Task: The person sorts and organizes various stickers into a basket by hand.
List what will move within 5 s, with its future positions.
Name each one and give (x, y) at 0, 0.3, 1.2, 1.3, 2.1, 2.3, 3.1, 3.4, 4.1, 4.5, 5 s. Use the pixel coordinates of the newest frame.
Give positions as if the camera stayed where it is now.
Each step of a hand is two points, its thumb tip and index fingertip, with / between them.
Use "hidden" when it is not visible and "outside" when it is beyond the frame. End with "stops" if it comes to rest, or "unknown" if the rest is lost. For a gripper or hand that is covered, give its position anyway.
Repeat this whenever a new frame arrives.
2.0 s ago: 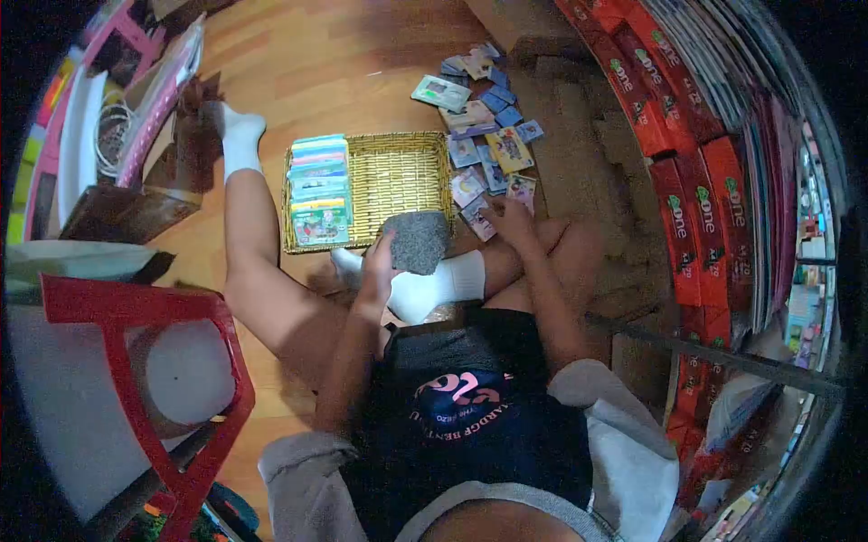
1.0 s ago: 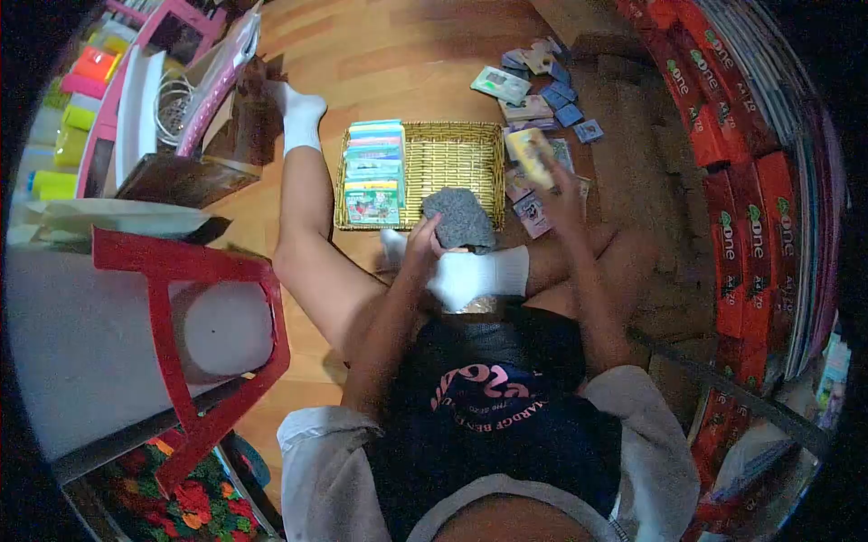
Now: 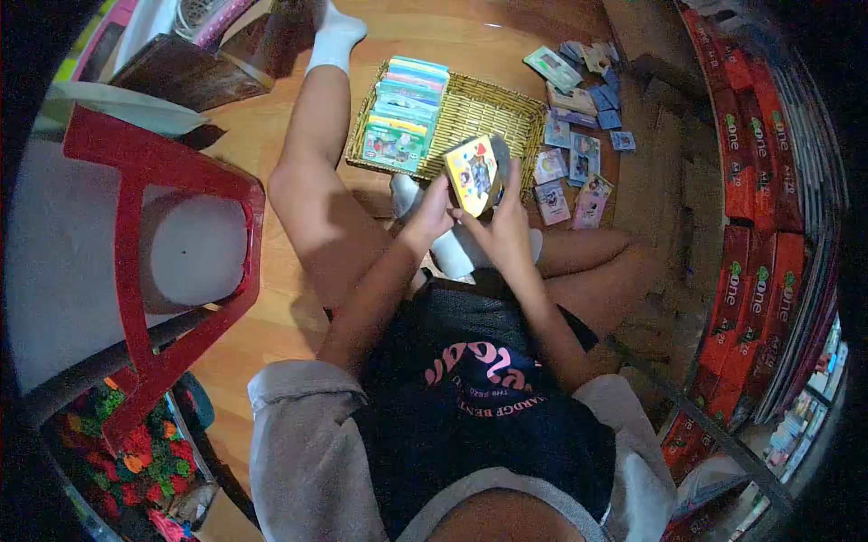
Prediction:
gray cleaning cloth: (499, 157) (449, 142) (457, 183) (453, 180) (452, 158) (455, 156) (465, 169) (472, 162) (480, 165) (482, 166) (486, 172)
bright yellow sticker pack: (472, 175) (475, 179) (491, 174) (483, 171) (480, 172) (481, 174) (493, 172) (501, 174) (500, 178) (500, 180) (504, 184)
left hand: (453, 163)/(475, 161) (432, 148)/(458, 139) (445, 155)/(472, 151) (438, 154)/(471, 153) (440, 153)/(477, 150) (444, 152)/(478, 149) (455, 156)/(485, 158) (474, 168)/(486, 161) (484, 179)/(489, 167) (487, 182)/(488, 165) (496, 195)/(492, 167)
right hand: (460, 209)/(515, 165) (470, 221)/(506, 166) (531, 184)/(498, 179) (514, 183)/(490, 184) (478, 195)/(507, 168) (479, 196)/(507, 173) (499, 188)/(499, 179) (500, 187)/(514, 172) (495, 196)/(511, 172) (488, 203)/(518, 163) (499, 207)/(523, 163)

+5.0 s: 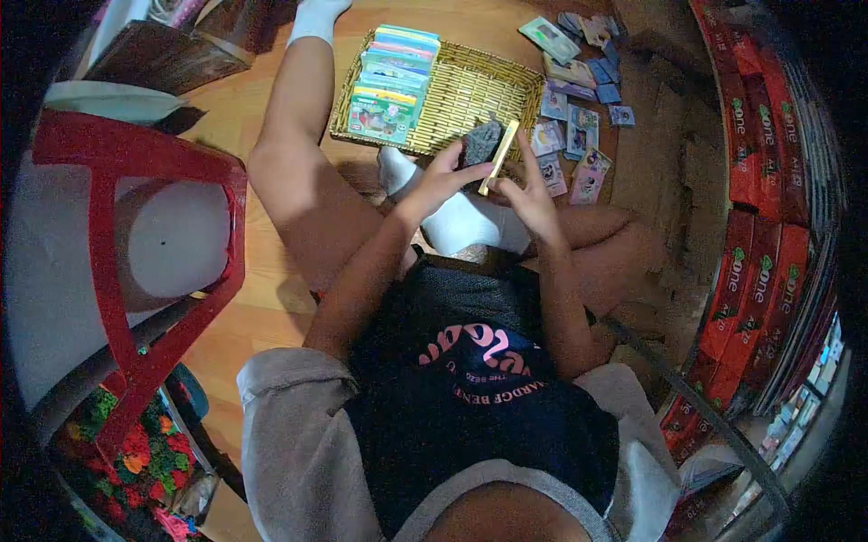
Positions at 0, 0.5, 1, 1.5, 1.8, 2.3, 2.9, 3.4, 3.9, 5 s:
gray cleaning cloth: (480, 144) (483, 146) (472, 140) (468, 139) (459, 135) (481, 163) (477, 158) (482, 161) (487, 166) (471, 153)
bright yellow sticker pack: (499, 157) (499, 161) (492, 158) (495, 156) (504, 154) (502, 84) (457, 60) (468, 62) stops
left hand: (491, 169)/(487, 139) (495, 172)/(493, 142) (483, 159)/(481, 136) (480, 153)/(479, 134) (473, 144)/(473, 127) (479, 147)/(476, 147) (480, 150)/(478, 149) (482, 150)/(478, 148) (484, 151)/(485, 147) (454, 130)/(446, 134)
right hand: (494, 181)/(520, 135) (499, 173)/(517, 136) (490, 175)/(515, 134) (490, 171)/(530, 132) (518, 158)/(544, 135) (514, 80)/(525, 67) (468, 56)/(466, 41) (537, 84)/(546, 67) (555, 166)/(570, 148) (578, 82)/(576, 60)

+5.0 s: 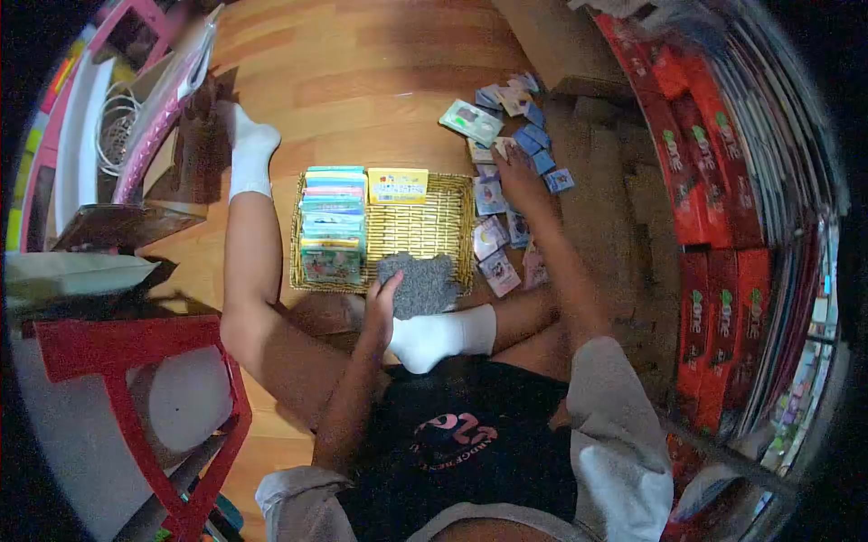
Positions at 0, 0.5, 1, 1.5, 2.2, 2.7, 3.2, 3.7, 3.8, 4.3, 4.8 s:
gray cleaning cloth: (418, 285) (421, 282) (421, 284) (407, 300) (380, 271) (378, 273) (401, 297) (399, 283) (403, 284) (410, 288) (412, 286)
pale yellow sticker pack: (490, 150) (494, 172) (470, 246) (413, 263) (428, 255) (438, 267) (421, 278) (440, 262) (449, 248) (398, 203) (387, 195)
left hand: (397, 271)/(393, 269) (405, 266)/(408, 271) (402, 272)/(410, 262) (388, 274)/(411, 260) (349, 270)/(371, 247) (354, 269)/(372, 250) (385, 268)/(412, 253) (389, 269)/(400, 263) (382, 267)/(390, 264) (394, 268)/(401, 264) (395, 264)/(404, 263)
right hand: (505, 169)/(499, 147) (510, 189)/(502, 170) (484, 268)/(491, 256) (419, 313)/(415, 276) (436, 287)/(442, 257) (469, 281)/(449, 279) (432, 296)/(449, 268) (441, 281)/(457, 250) (463, 255)/(473, 234) (415, 204)/(417, 188) (401, 197)/(405, 173)

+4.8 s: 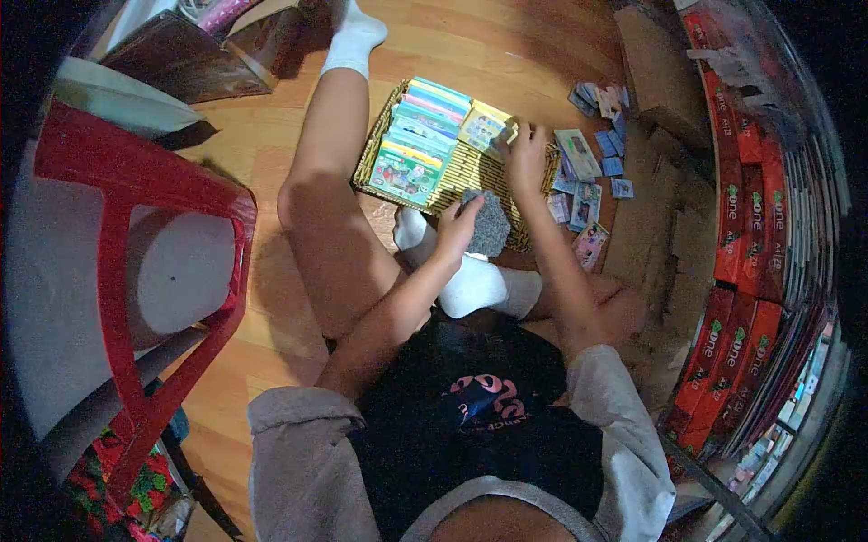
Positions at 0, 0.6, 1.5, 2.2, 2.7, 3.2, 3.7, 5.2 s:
gray cleaning cloth: (486, 224) (482, 224) (488, 224) (487, 225) (485, 242) (488, 254) (494, 237) (495, 223)
green sticker pack: (578, 154) (578, 154) (578, 154) (587, 162) (501, 222) (505, 219) (523, 215) (528, 225)
left hand: (480, 197)/(483, 200) (479, 196)/(482, 202) (479, 197)/(481, 197) (475, 198)/(477, 197) (481, 205)/(497, 205) (495, 216)/(511, 213) (487, 208)/(512, 210) (467, 198)/(513, 206)
right hand: (500, 140)/(515, 120) (491, 138)/(517, 132) (512, 140)/(523, 136) (585, 179)/(608, 173) (513, 262)/(538, 229) (505, 251)/(528, 222) (517, 244)/(547, 217) (508, 253)/(534, 223)

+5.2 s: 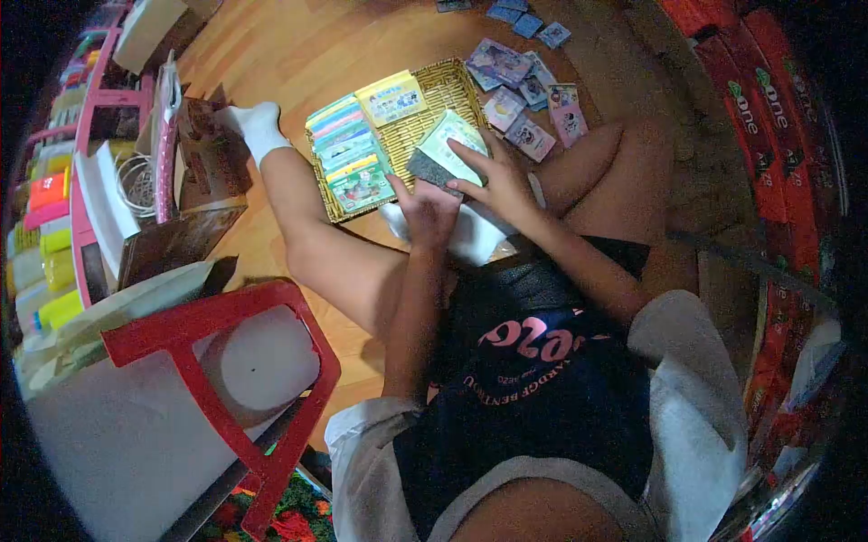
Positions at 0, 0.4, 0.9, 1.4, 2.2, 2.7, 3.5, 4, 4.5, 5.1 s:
gray cleaning cloth: (430, 169) (423, 167) (383, 191) (385, 184) (418, 174) (423, 174) (448, 196) (418, 189) (422, 190) (428, 202)
green sticker pack: (454, 148) (455, 146) (408, 102) (387, 107) (395, 107) stops
purple sticker pack: (498, 64) (498, 64) (498, 64) (498, 64) (496, 62) (484, 64) (426, 156) (419, 154) (432, 151) (431, 170)
left hand: (387, 173)/(435, 143) (378, 177)/(413, 147) (352, 199)/(365, 171) (353, 193)/(365, 166) (380, 177)/(398, 155) (384, 180)/(401, 158) (415, 168)/(437, 157) (382, 173)/(408, 149) (385, 172)/(414, 148) (389, 171)/(419, 151)
right hand: (454, 185)/(453, 143) (453, 177)/(461, 135) (436, 115)/(405, 95) (406, 115)/(380, 106) (498, 82)/(506, 46) (485, 93)/(498, 56) (440, 192)/(433, 157) (442, 195)/(429, 144) (444, 194)/(439, 144) (443, 210)/(452, 155)

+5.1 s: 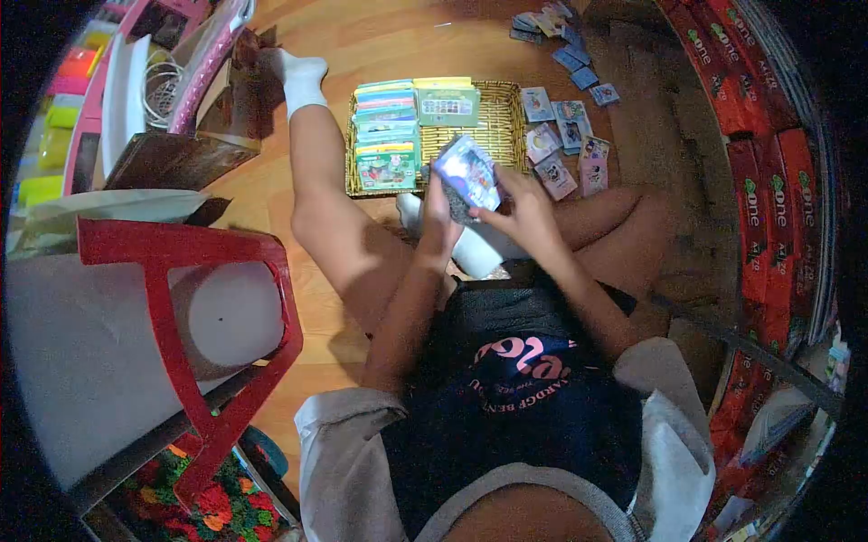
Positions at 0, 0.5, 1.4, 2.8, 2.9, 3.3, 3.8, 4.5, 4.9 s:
gray cleaning cloth: (457, 203) (452, 186) (460, 186) (461, 193) (466, 189) (470, 154) (441, 180) (426, 185) (431, 183)
purple sticker pack: (468, 175) (473, 177) (492, 164) (482, 167) (481, 163) (459, 172) (478, 156) (444, 109) (440, 110)
left hand: (432, 161)/(463, 153) (429, 160)/(459, 152) (433, 159)/(455, 150) (449, 161)/(467, 153) (453, 163)/(469, 156) (444, 164)/(465, 159) (409, 162)/(432, 152) (394, 171)/(410, 162) (404, 166)/(417, 164)
right hand: (476, 213)/(499, 166) (476, 213)/(501, 174) (516, 181)/(502, 182) (507, 182)/(510, 154) (500, 179)/(506, 149) (470, 201)/(464, 168) (503, 159)/(496, 147) (464, 108)/(463, 106) (464, 112)/(479, 114)

